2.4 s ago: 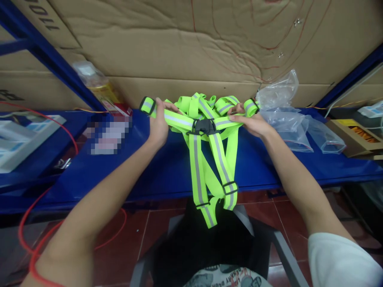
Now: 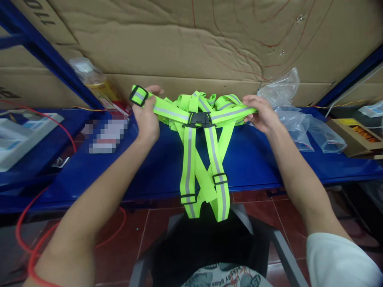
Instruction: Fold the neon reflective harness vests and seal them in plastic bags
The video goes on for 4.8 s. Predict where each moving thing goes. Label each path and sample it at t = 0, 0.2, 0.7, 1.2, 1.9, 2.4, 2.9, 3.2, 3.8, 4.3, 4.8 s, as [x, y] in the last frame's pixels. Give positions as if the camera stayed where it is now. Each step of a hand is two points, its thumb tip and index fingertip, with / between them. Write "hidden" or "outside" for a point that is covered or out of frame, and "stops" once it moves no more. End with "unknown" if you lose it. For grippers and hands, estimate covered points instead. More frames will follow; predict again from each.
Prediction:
neon green reflective harness vest: [201, 142] [201, 142] [198, 151] [202, 157] [205, 168] [205, 170] [208, 168] [208, 168] [209, 168] [217, 168] [215, 165]
left hand: [158, 92]/[160, 91] [157, 93]/[157, 92] [157, 92]/[154, 112] [171, 105]/[185, 116] [210, 148]/[210, 125] [210, 148]/[211, 127] [209, 155]/[210, 133] [210, 154]/[211, 134] [205, 142]/[203, 132] [205, 147]/[203, 134] [203, 140]/[198, 129]
right hand: [241, 102]/[245, 101] [248, 96]/[251, 101] [235, 121]/[233, 104] [232, 110]/[233, 106] [217, 143]/[212, 134] [217, 150]/[211, 145] [219, 141]/[212, 138] [215, 141]/[209, 139] [212, 148]/[210, 140] [219, 152]/[224, 146] [215, 153]/[220, 142]

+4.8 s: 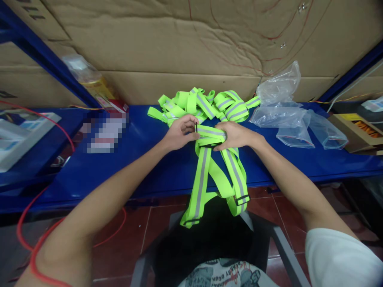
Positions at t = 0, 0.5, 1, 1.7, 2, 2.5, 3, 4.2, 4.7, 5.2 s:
neon green reflective harness vest: [214, 163] [214, 161] [213, 158] [212, 159] [213, 159] [212, 158] [211, 158] [210, 160] [209, 156] [207, 158]
left hand: [202, 138]/[197, 126] [201, 138]/[197, 128] [196, 133]/[195, 128] [200, 144]/[197, 130] [201, 140]/[193, 131] [201, 135]/[205, 127] [203, 137]/[205, 130] [203, 142]/[206, 140] [201, 139]/[198, 132] [203, 141]/[197, 133]
right hand: [214, 151]/[219, 139] [213, 149]/[221, 136] [211, 143]/[208, 123] [212, 139]/[215, 132] [213, 138]/[214, 129] [208, 135]/[215, 129] [215, 133]/[213, 131] [215, 135]/[215, 129] [214, 139]/[222, 129] [214, 140]/[214, 130]

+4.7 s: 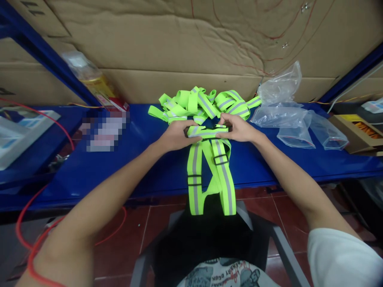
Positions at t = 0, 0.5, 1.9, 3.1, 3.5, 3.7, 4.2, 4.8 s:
neon green reflective harness vest: [209, 155] [207, 157] [206, 152] [213, 143] [213, 142] [211, 137] [210, 133] [210, 137]
left hand: [202, 138]/[198, 131] [204, 140]/[197, 133] [195, 137]/[194, 135] [198, 142]/[204, 137] [204, 143]/[205, 131] [202, 139]/[198, 130] [200, 137]/[195, 127] [203, 141]/[195, 139]
right hand: [215, 139]/[222, 128] [214, 139]/[214, 129] [211, 139]/[214, 132] [214, 144]/[216, 133] [218, 149]/[216, 132] [214, 145]/[216, 128] [217, 139]/[219, 122] [218, 144]/[218, 135]

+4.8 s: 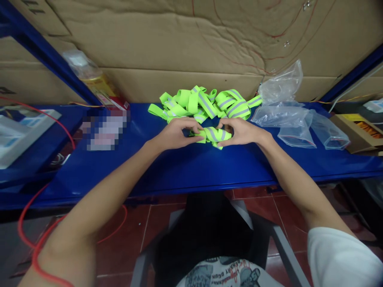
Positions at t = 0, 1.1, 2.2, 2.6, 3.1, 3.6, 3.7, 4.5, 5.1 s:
neon green reflective harness vest: [211, 136] [207, 134] [190, 130] [191, 131] [190, 130] [189, 130] [188, 130] [192, 133] [199, 134]
clear plastic zip bag: [281, 83] [281, 83] [281, 83] [283, 83] [283, 78] [221, 109] [220, 117] [220, 107] [211, 87]
left hand: [204, 140]/[195, 138] [205, 140]/[202, 128] [185, 114]/[189, 124] [190, 113]/[187, 125] [191, 114]/[185, 127] [190, 111]/[182, 126] [189, 111]/[182, 126] [192, 121]/[188, 129] [207, 128]/[202, 115]
right hand: [219, 144]/[219, 134] [214, 143]/[217, 125] [187, 152]/[196, 137] [248, 96]/[251, 101] [256, 95]/[262, 89] [232, 98]/[230, 99] [227, 104]/[230, 103] [214, 120]/[217, 123] [216, 117]/[213, 117]

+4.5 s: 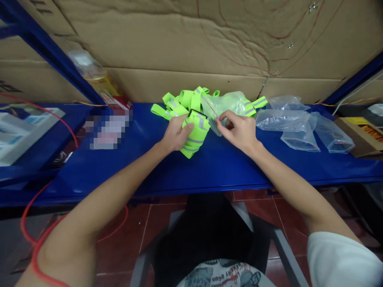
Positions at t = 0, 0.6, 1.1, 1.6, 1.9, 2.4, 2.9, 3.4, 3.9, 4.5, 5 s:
neon green reflective harness vest: [194, 134] [201, 135] [199, 132] [203, 130] [206, 127] [210, 126] [209, 126] [212, 127] [212, 116] stops
clear plastic zip bag: [224, 109] [216, 89] [216, 96] [220, 97] [223, 99] [224, 106] [221, 118] [216, 116] [214, 108] [211, 114] [212, 117]
left hand: [195, 123]/[191, 130] [209, 129]/[205, 116] [204, 120]/[193, 122] [208, 123]/[194, 124] [209, 127]/[202, 117] [210, 141]/[205, 118] [211, 140]/[202, 116] [210, 145]/[208, 130] [208, 129]/[204, 117] [208, 126]/[206, 117] [206, 130]/[208, 121]
right hand: [216, 121]/[219, 124] [219, 119]/[215, 118] [207, 134]/[214, 139] [206, 132]/[208, 124] [211, 126]/[212, 118] [211, 133]/[213, 119] [210, 135]/[213, 118] [211, 141]/[210, 131] [213, 123]/[222, 104] [208, 127]/[214, 121] [215, 126]/[218, 123]

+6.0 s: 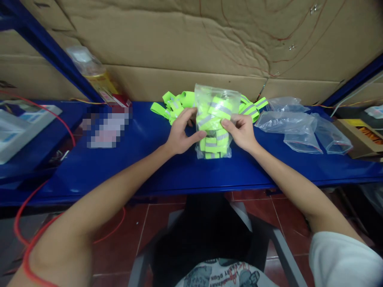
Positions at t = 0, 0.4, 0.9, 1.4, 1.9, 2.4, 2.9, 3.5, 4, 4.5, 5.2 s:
neon green reflective harness vest: [215, 129] [210, 137] [211, 143] [211, 145] [210, 147] [210, 147] [207, 148] [206, 148] [206, 149] [207, 152] [208, 154]
clear plastic zip bag: [216, 121] [211, 132] [211, 139] [212, 142] [211, 143] [211, 144] [207, 146] [206, 145] [206, 147] [207, 150] [208, 151]
left hand: [208, 135]/[203, 115] [207, 125]/[205, 128] [207, 124]/[201, 134] [209, 122]/[205, 129] [205, 119]/[206, 122] [206, 119]/[206, 119] [209, 122]/[206, 123] [208, 124]/[203, 122] [210, 127]/[206, 125] [212, 129]/[207, 129] [212, 128]/[209, 131]
right hand: [218, 121]/[230, 133] [215, 116]/[213, 126] [213, 119]/[211, 123] [211, 123]/[212, 121] [215, 118]/[213, 118] [219, 117]/[219, 120] [216, 120]/[217, 121] [216, 120]/[219, 121] [215, 122]/[216, 124] [213, 124]/[215, 126] [211, 129]/[214, 128]

